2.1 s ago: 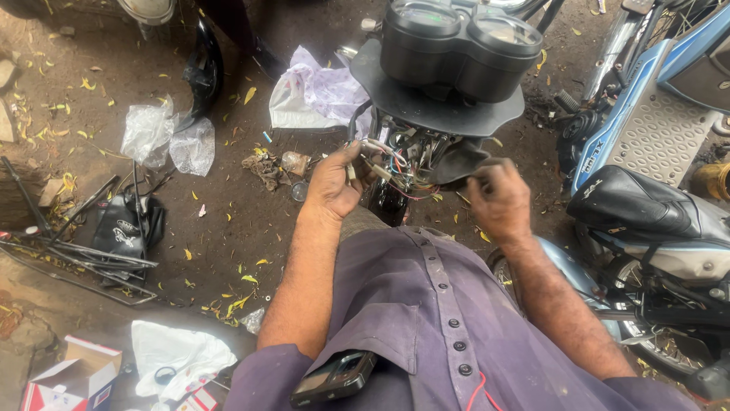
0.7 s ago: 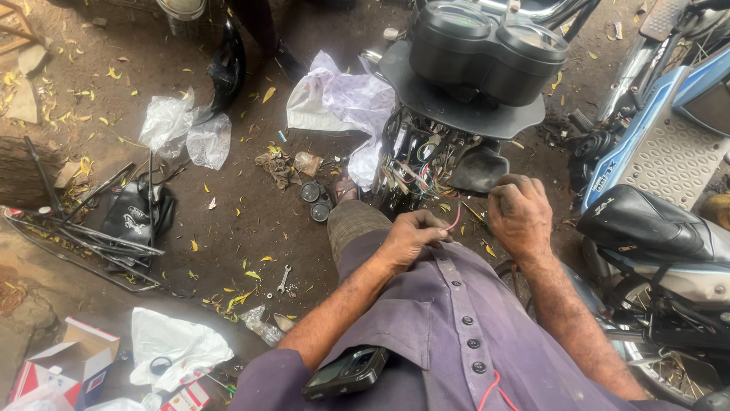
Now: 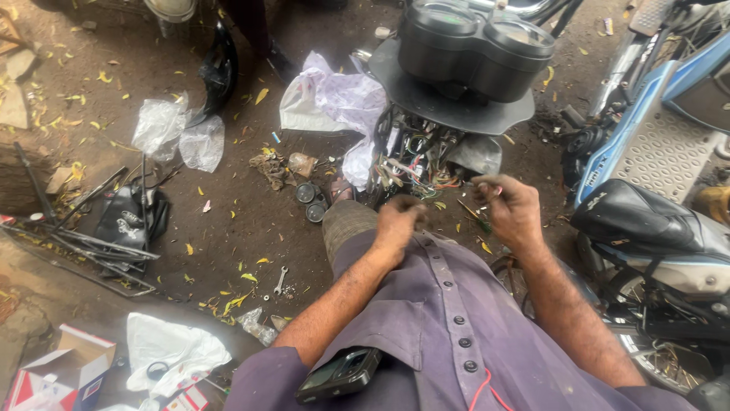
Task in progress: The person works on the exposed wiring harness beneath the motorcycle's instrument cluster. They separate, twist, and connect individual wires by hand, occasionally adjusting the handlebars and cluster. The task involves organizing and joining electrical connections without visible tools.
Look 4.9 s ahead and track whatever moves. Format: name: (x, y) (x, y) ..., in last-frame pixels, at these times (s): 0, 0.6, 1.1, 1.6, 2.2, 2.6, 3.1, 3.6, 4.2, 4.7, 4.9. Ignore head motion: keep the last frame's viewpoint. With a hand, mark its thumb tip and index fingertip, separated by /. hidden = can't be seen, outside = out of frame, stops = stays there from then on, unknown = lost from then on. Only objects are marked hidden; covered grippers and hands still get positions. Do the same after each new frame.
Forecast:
multicolored wiring harness with connectors: (415, 178) (426, 171) (429, 176) (429, 194) (419, 188) (423, 193) (425, 192) (422, 193) (426, 192) (427, 190) (423, 184)
red wire: (484, 190) (514, 158) (501, 169) hidden hidden hidden hidden hidden hidden hidden hidden
left hand: (426, 206)/(426, 202) (431, 191)/(432, 189) (433, 196)/(430, 191) (443, 223)/(446, 221) (403, 192)/(399, 191) (413, 198)/(412, 190) (429, 209)/(430, 202) (423, 209)/(424, 204) (435, 208)/(430, 217) (421, 194)/(425, 193) (424, 190)/(430, 189)
right hand: (482, 187)/(475, 180) (503, 158)/(494, 156) (498, 167)/(488, 166) (457, 223)/(451, 212) (463, 209)/(459, 201) (456, 207)/(452, 200) (442, 204)/(448, 197) (443, 206)/(447, 198) (448, 206)/(444, 201) (455, 205)/(449, 203) (452, 207)/(447, 208)

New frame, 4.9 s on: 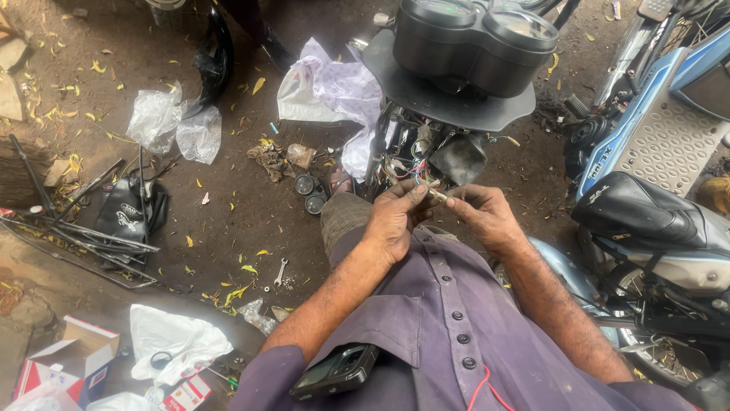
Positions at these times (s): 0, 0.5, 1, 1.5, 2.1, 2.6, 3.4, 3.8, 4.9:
multicolored wiring harness with connectors: (420, 179) (419, 179) (421, 184) (423, 194) (423, 182) (425, 181) (417, 177) (409, 182) (424, 186)
left hand: (421, 185)/(427, 184) (425, 187)/(430, 189) (430, 196)/(433, 198) (433, 207)/(435, 208) (396, 166)/(402, 159) (400, 172)/(405, 161) (387, 163)/(393, 153) (382, 159)/(386, 153) (411, 177)/(419, 166)
right hand: (449, 202)/(444, 203) (444, 202)/(439, 204) (440, 208)/(440, 209) (452, 214)/(450, 212) (474, 200)/(469, 198) (479, 194)/(473, 191) (501, 187)/(471, 186) (513, 179)/(492, 180) (450, 202)/(442, 187)

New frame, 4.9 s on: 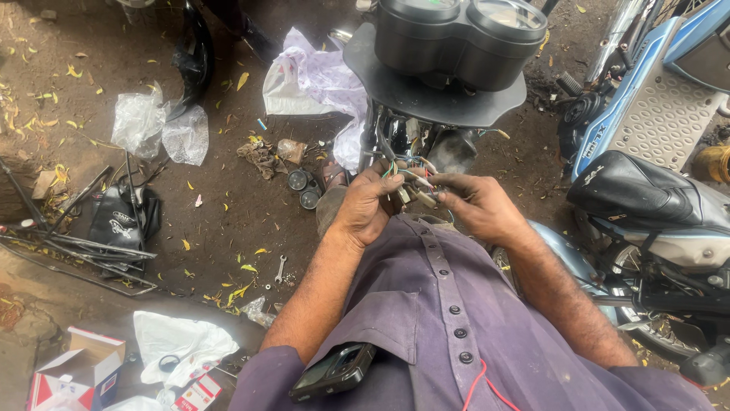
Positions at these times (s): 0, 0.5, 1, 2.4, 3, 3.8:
left hand: (399, 175)/(407, 163) (400, 183)/(409, 166) (401, 182)/(412, 170) (408, 186)/(407, 173) (382, 173)/(393, 166) (368, 174)/(377, 165)
right hand: (440, 197)/(431, 182) (447, 193)/(441, 189) (444, 188)/(439, 187) (445, 179)/(437, 177) (469, 191)/(459, 175) (484, 174)/(478, 177)

